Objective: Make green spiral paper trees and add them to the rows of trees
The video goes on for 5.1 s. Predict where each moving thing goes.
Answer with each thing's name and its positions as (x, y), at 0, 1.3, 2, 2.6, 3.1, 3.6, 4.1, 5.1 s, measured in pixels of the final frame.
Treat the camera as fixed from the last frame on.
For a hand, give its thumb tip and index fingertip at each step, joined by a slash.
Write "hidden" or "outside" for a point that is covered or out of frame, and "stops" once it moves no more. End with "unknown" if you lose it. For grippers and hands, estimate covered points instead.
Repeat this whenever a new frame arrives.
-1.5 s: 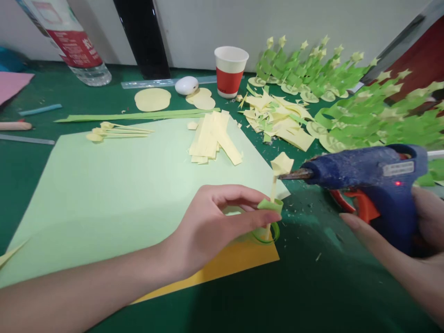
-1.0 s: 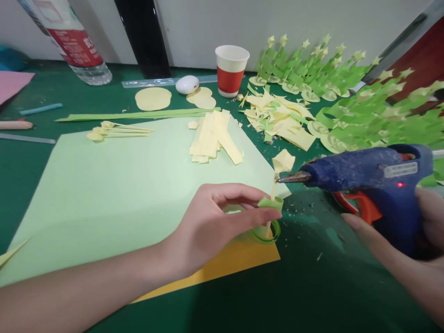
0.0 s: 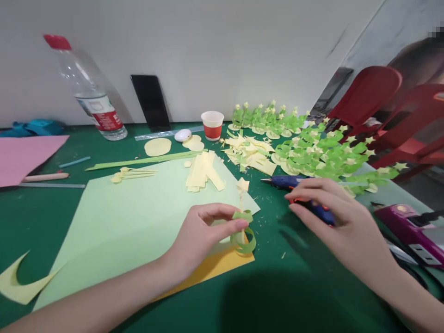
green spiral paper tree with yellow star stem: (243, 220) (250, 220) (249, 216) (254, 212) (256, 213) (254, 211) (257, 210) (245, 204)
left hand: (250, 221)/(245, 224) (254, 231)/(250, 227) (247, 225)/(246, 228) (252, 229)/(255, 227) (253, 230)/(257, 230) (254, 233)/(258, 234) (258, 238)/(264, 230) (249, 227)/(249, 223)
right hand: (291, 204)/(287, 201) (262, 219)/(264, 230) (252, 213)/(254, 224) (253, 204)/(263, 221) (257, 201)/(267, 216) (260, 201)/(263, 210) (260, 209)/(265, 208) (247, 212)/(257, 220)

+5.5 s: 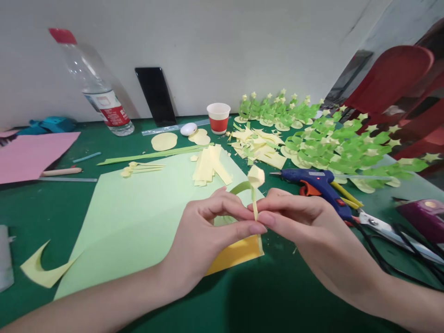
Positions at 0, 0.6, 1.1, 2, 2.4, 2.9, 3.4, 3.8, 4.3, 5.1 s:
green spiral paper tree with yellow star stem: (250, 194) (249, 213) (247, 212) (256, 199) (261, 187) (262, 191) (262, 190) (263, 198) (256, 195) (253, 200)
left hand: (265, 225)/(255, 230) (248, 207)/(245, 201) (240, 210)/(238, 214) (241, 195)/(249, 200) (226, 176)/(238, 184) (252, 203)/(252, 194) (245, 197)/(253, 181) (271, 234)/(273, 217) (270, 226)/(268, 203) (266, 233)/(266, 210)
right hand: (251, 216)/(254, 229) (249, 220)/(256, 232) (246, 223)/(249, 234) (253, 219)/(263, 229) (267, 195)/(273, 206) (266, 194)/(272, 202) (268, 185)/(265, 194) (260, 194)/(261, 202) (254, 201)/(260, 208) (260, 200)/(260, 205)

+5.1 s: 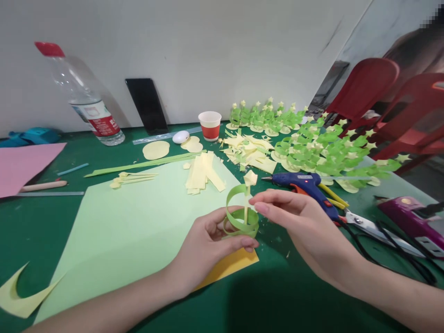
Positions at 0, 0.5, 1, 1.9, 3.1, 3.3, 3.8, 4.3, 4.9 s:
green spiral paper tree with yellow star stem: (244, 207) (240, 208) (241, 208) (223, 201) stops
blue hot glue gun: (304, 185) (303, 185) (306, 183) (280, 182) (283, 184) (284, 183) (285, 184) (283, 183) (294, 192)
left hand: (258, 240)/(257, 216) (254, 232)/(254, 225) (254, 233)/(254, 222) (236, 225)/(236, 211) (235, 229)/(232, 218) (235, 226)/(233, 217) (233, 226)/(231, 218) (234, 223)/(233, 220) (235, 226)/(233, 216)
right hand: (251, 207)/(251, 211) (311, 202)/(322, 205) (315, 199)/(321, 202) (267, 207)/(284, 206) (270, 211)/(289, 209) (272, 211)/(293, 213) (274, 211)/(296, 213) (270, 202)/(300, 207) (287, 209)/(309, 219)

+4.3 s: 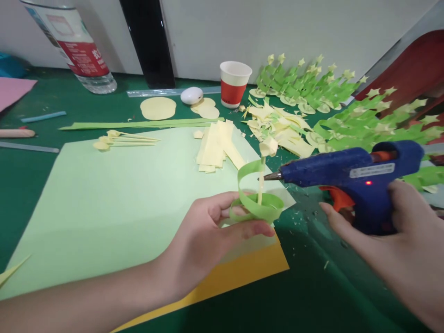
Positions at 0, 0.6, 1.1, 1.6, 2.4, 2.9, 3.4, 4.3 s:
green spiral paper tree with yellow star stem: (259, 188) (259, 188) (261, 190) (264, 194) (271, 194) (272, 196) (272, 197) (275, 199)
blue hot glue gun: (359, 176) (346, 188) stops
left hand: (276, 225)/(276, 219) (278, 230)/(273, 213) (282, 234)/(274, 221) (279, 234)/(274, 229) (284, 239)/(281, 211) (284, 240)/(283, 224) (284, 242)/(281, 228) (280, 247)/(288, 242)
right hand: (327, 199)/(378, 215) (330, 208)/(358, 225) (320, 228)/(306, 230) (282, 216)/(273, 231) (287, 185)/(290, 210) (282, 194)/(286, 207) (269, 195)/(289, 206) (279, 202)/(273, 169)

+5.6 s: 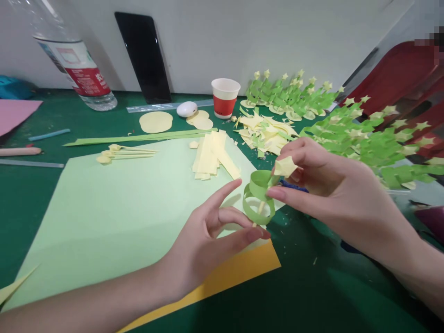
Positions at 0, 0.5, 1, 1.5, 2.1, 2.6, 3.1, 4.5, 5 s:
green spiral paper tree with yellow star stem: (262, 194) (263, 193) (259, 188) (258, 187) (253, 184) (259, 182) (256, 185) (247, 185) (248, 185)
left hand: (267, 226)/(242, 181) (262, 225)/(250, 223) (255, 215)/(248, 217) (256, 218)/(252, 217) (252, 215)/(251, 215) (252, 216)/(258, 216) (249, 211)/(257, 215) (253, 214)/(260, 226) (253, 215)/(259, 223)
right hand: (265, 189)/(278, 178) (266, 191)/(265, 175) (298, 159)/(290, 169) (269, 198)/(255, 196) (263, 200)/(256, 206) (253, 202)/(252, 217) (252, 204)/(250, 222) (244, 208)/(252, 219) (252, 201)/(254, 211)

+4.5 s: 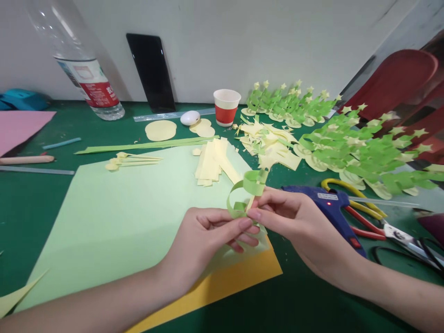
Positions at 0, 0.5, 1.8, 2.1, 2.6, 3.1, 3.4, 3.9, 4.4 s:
green spiral paper tree with yellow star stem: (248, 191) (249, 192) (251, 193) (251, 192) (234, 184) (207, 166) (213, 167) (225, 179) (247, 187)
blue hot glue gun: (325, 203) (325, 203) (325, 203) (353, 207) (355, 203) (345, 199) (345, 199) (336, 204) hidden
left hand: (254, 220)/(261, 232) (254, 221)/(260, 229) (252, 217)/(258, 227) (251, 217)/(256, 227) (236, 210)/(235, 217) (216, 203)/(207, 212) (218, 195)/(213, 205) (226, 202)/(231, 214) (254, 214)/(254, 227)
right hand: (245, 214)/(253, 225) (253, 208)/(255, 217) (335, 215)/(351, 223) (341, 223)/(352, 237) (333, 216)/(341, 226) (279, 213)/(271, 218) (325, 221)/(317, 224) (348, 227)/(346, 233) unknown

